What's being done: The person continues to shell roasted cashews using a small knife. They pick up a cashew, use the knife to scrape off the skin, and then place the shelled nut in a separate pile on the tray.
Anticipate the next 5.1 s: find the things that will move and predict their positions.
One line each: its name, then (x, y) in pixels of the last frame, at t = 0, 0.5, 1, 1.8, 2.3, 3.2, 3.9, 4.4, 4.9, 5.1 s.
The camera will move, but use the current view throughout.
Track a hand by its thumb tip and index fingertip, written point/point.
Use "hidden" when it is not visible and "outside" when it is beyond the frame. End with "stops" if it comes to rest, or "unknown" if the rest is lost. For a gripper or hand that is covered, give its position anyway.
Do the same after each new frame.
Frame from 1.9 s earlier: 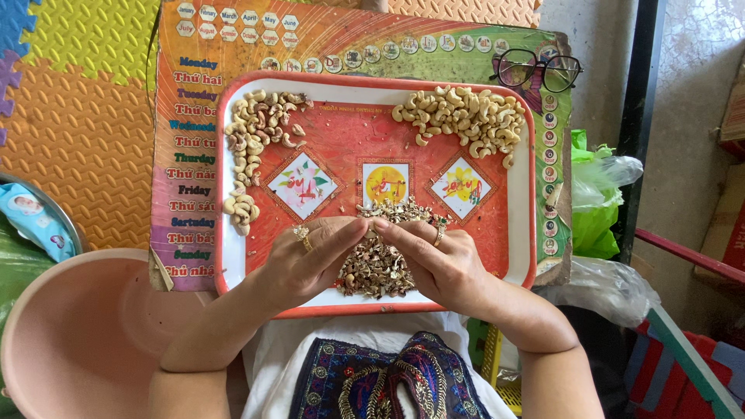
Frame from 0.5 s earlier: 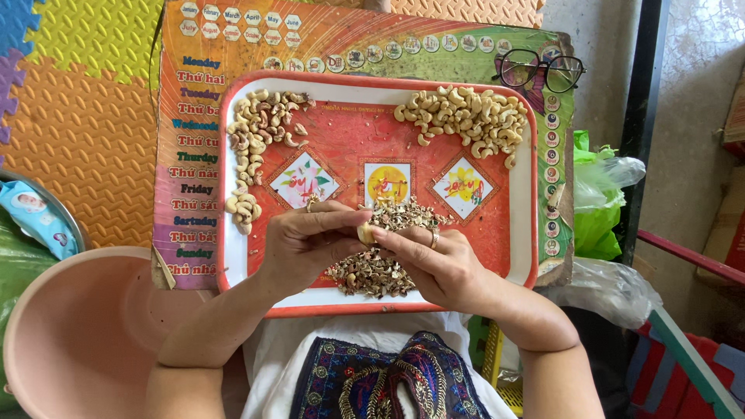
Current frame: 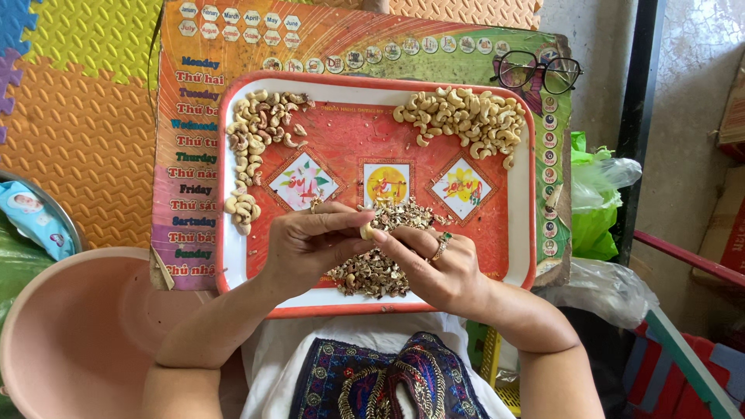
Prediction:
small dark-handled knife: hidden hidden hidden hidden (386, 244) (401, 238) hidden hidden hidden hidden
pale cashew nut: (367, 232) (369, 236) (374, 247) (368, 233) (370, 233) (363, 228) (368, 241) (363, 239) stops
left hand: (369, 245)/(370, 216) (366, 243)/(375, 215) (367, 255)/(383, 226) (360, 241)/(377, 212) (363, 245)/(362, 179) (360, 241)/(368, 212) (371, 256)/(374, 226) (361, 247)/(359, 224) (368, 247)/(360, 232) (368, 243)/(361, 230)
right hand: (403, 249)/(374, 234) (401, 250)/(379, 234) (403, 247)/(375, 233) (403, 245)/(376, 230) (401, 245)/(378, 227) (407, 241)/(385, 215) (394, 259)/(373, 243) (393, 257)/(371, 241) (407, 246)/(378, 231) (394, 248)/(371, 232)

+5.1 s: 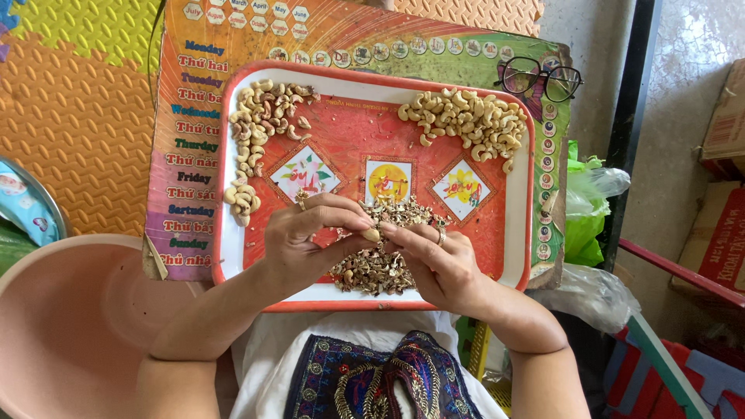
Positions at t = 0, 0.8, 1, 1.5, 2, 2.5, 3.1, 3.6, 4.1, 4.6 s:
small dark-handled knife: hidden hidden hidden hidden hidden hidden hidden (495, 240) (472, 235) (465, 240)
left hand: (375, 239)/(369, 225) (370, 241)/(367, 230) (370, 240)/(367, 228) (369, 248)/(357, 230) (369, 248)/(351, 231) (368, 248)/(347, 233) (372, 244)/(357, 231) (361, 151)/(369, 146) (413, 87)/(410, 91) (308, 108)/(317, 90)
right hand: (401, 245)/(380, 227) (402, 249)/(376, 235) (401, 250)/(375, 236) (400, 252)/(380, 237) (405, 248)/(380, 237) (399, 250)/(377, 236) (402, 248)/(380, 233) (399, 231)/(387, 224) (377, 251)/(390, 242) (374, 254)/(376, 243)

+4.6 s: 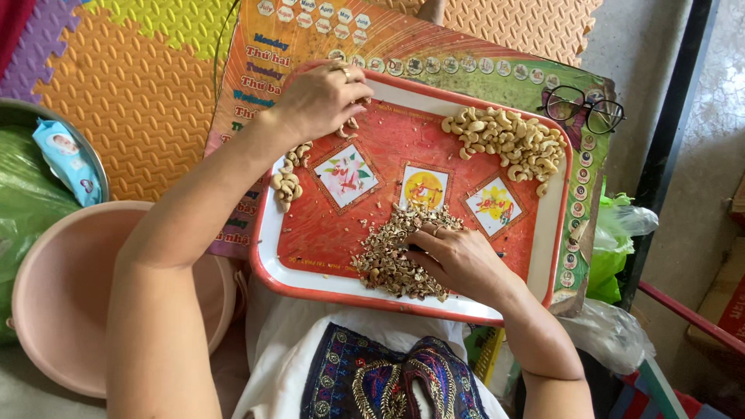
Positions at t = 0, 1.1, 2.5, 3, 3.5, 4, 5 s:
small dark-handled knife: (499, 254) (437, 254) hidden hidden hidden (443, 252) hidden
cashew nut with skin patches: hidden (405, 225) (414, 256) (413, 251) (414, 247) (416, 243) (409, 233)
left hand: (360, 109)/(372, 93) (399, 233)/(410, 205) (416, 270)/(419, 249) (413, 262)/(415, 241) (413, 262)/(417, 235) (411, 255)/(416, 228) (406, 248)/(408, 222)
right hand: (408, 255)/(410, 245) (443, 263)/(429, 234) (446, 267)/(420, 255) (445, 262)/(419, 245) (449, 253)/(425, 240) (451, 257)/(441, 228) (448, 246)/(429, 221)

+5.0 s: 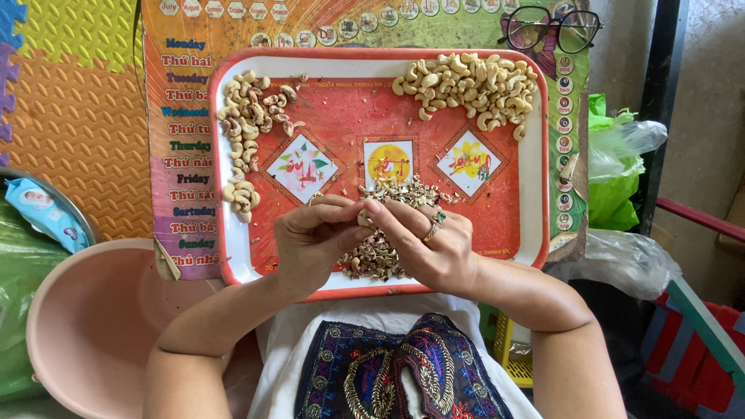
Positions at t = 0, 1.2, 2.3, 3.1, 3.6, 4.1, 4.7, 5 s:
small dark-handled knife: hidden (400, 200) (385, 236) (392, 232) (396, 229) (393, 240) (496, 230) (395, 232)
cashew nut with skin patches: (364, 218) (360, 205) (371, 234) (368, 208) (369, 220) (374, 233) (368, 228) (366, 225)
left hand: (365, 234)/(359, 207) (358, 216)/(355, 196) (369, 247)/(367, 224) (367, 227)/(361, 206) (366, 235)/(363, 209) (373, 243)/(373, 225) (369, 242)/(366, 221) (364, 239)/(361, 215)
right hand: (398, 227)/(367, 207) (405, 206)/(383, 186) (410, 237)/(374, 220) (403, 211)/(370, 191) (410, 232)/(387, 204) (404, 240)/(374, 222) (417, 236)/(380, 223) (405, 230)/(381, 209)

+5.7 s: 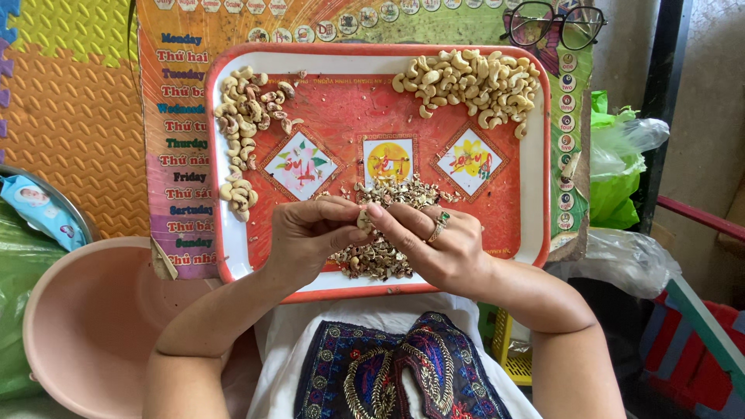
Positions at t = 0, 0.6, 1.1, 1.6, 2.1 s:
small dark-handled knife: (444, 228) (487, 224) (411, 202) (402, 215) (424, 200)
cashew nut with skin patches: (363, 219) (368, 209) (368, 198) (374, 207) (369, 222)
left hand: (361, 232)/(360, 213) (369, 221)/(367, 201) (367, 213)/(364, 191) (373, 219)/(368, 205) (367, 228)/(369, 210)
right hand: (402, 230)/(367, 213) (399, 211)/(367, 197) (400, 208)/(383, 183) (385, 206)/(384, 206) (397, 219)/(394, 225)

